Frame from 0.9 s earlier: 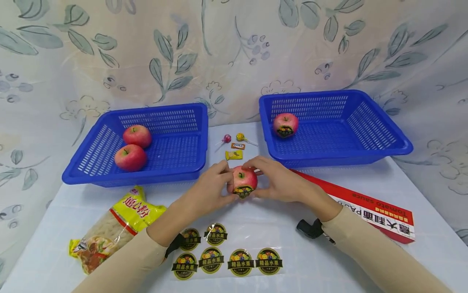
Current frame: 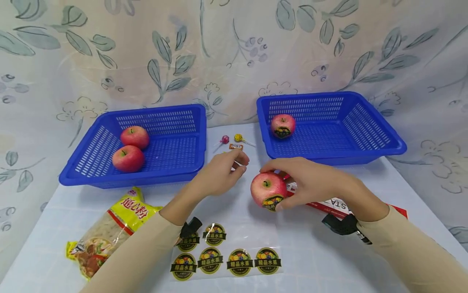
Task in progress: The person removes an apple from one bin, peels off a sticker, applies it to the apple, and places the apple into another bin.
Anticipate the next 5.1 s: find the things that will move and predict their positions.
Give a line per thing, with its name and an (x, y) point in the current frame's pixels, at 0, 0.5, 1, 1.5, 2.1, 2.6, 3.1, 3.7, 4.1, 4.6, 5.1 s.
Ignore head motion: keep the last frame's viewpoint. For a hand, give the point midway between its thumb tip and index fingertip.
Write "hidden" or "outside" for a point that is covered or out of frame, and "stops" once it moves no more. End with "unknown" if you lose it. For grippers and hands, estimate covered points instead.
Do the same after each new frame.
red apple: (268, 190) (297, 157) (307, 117) (310, 109) (311, 124) stops
left hand: (249, 165) (266, 143) (274, 143) (274, 144) (274, 143) (272, 143) (251, 153) (171, 141) (140, 133) (131, 124) (133, 136)
right hand: (270, 191) (299, 158) (311, 115) (313, 107) (313, 120) (316, 117) (302, 110) (237, 134) (201, 141) (196, 144) (198, 143)

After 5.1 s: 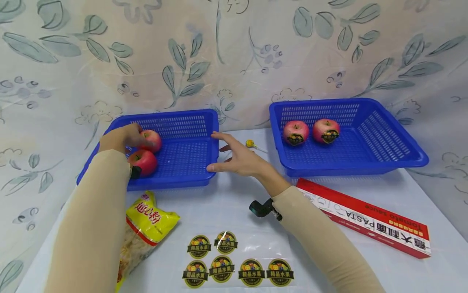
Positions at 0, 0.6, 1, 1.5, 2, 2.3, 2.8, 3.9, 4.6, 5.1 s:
red apple: (149, 141) (149, 127) (174, 139) (217, 167) (239, 183) (247, 189) (249, 194) stops
round black and gold sticker: (226, 243) (226, 243) (226, 243) (226, 243) (226, 243) (226, 243) (226, 243) (229, 232) (235, 238) (244, 226)
round black and gold sticker: (199, 247) (199, 247) (199, 247) (199, 247) (199, 247) (199, 247) (199, 247) (204, 234) (206, 239) (200, 250)
left hand: (147, 140) (151, 122) (179, 134) (218, 162) (241, 182) (247, 190) (247, 194) (221, 235) (226, 236) (230, 232)
right hand: (211, 150) (212, 148) (223, 148) (237, 165) (253, 182) (259, 190) (261, 195) (237, 224) (239, 231) (248, 219)

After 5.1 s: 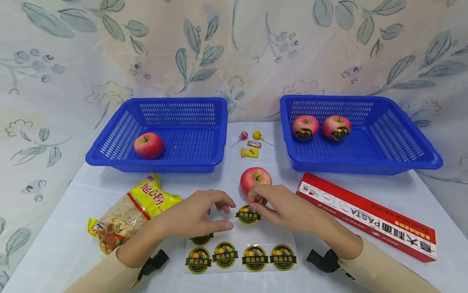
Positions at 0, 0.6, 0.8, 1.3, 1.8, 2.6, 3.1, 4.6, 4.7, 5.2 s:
red apple: (256, 181) (255, 183) (256, 183) (257, 183) (257, 184) (257, 182) (257, 183) (284, 178) (289, 177) (320, 148)
round black and gold sticker: (248, 215) (255, 201) (257, 197) (257, 198) (258, 198) (258, 197) (257, 195) (284, 192) (289, 191) (321, 160)
left hand: (234, 219) (247, 203) (249, 200) (250, 200) (248, 200) (253, 193) (248, 198) (263, 178) (268, 172) (288, 152)
right hand: (252, 208) (263, 202) (266, 199) (266, 200) (265, 198) (266, 192) (267, 195) (286, 181) (291, 179) (323, 150)

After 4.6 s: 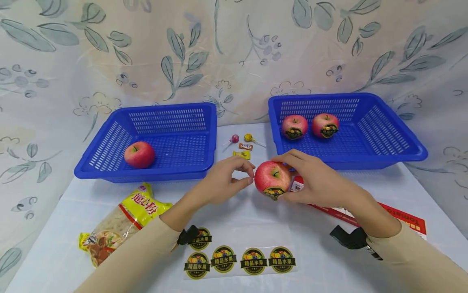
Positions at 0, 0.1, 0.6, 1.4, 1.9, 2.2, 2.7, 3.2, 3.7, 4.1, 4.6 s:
red apple: (273, 179) (277, 178) (305, 148) (299, 126) (298, 142) (296, 143) (296, 149) stops
round black and gold sticker: (274, 193) (279, 192) (309, 160) (303, 133) (302, 148) (298, 150) (296, 156) stops
left hand: (254, 180) (259, 174) (277, 152) (279, 147) (280, 149) (280, 149) (279, 149) (252, 154) (181, 135) (147, 135) (141, 148)
right hand: (276, 182) (280, 180) (310, 149) (304, 125) (301, 140) (298, 145) (298, 148) (293, 139) (247, 150) (216, 152) (211, 154)

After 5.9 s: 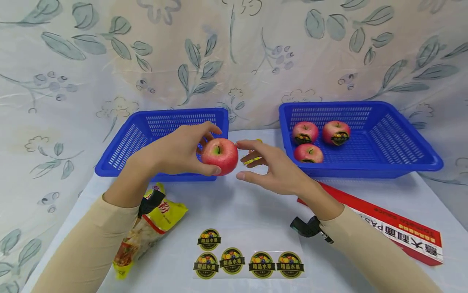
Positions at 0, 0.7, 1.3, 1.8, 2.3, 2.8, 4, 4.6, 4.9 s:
red apple: (220, 156) (254, 185) stops
round black and gold sticker: (209, 239) (209, 239) (209, 239) (209, 239) (211, 226) (217, 223) (247, 214) (253, 203) (254, 202)
left hand: (221, 155) (255, 187) (251, 191) (211, 238) (211, 235) (216, 227) (239, 217) (245, 207) (245, 203)
right hand: (239, 160) (265, 186) (270, 190) (255, 199) (231, 219) (227, 221) (256, 212) (266, 205) (266, 202)

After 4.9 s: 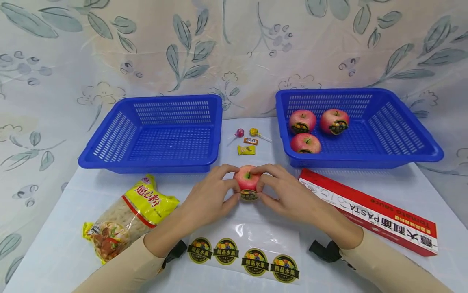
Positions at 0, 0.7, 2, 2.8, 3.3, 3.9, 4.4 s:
red apple: (248, 181) (249, 180) (251, 184) (295, 178) (336, 139) (343, 134) (341, 143)
round black and gold sticker: (249, 195) (251, 195) (253, 195) (303, 190) (345, 149) (351, 140) (346, 148)
left hand: (240, 197) (243, 193) (242, 195) (275, 167) (291, 149) (297, 151) (298, 151)
right hand: (261, 196) (258, 190) (252, 185) (296, 180) (339, 138) (346, 133) (344, 145)

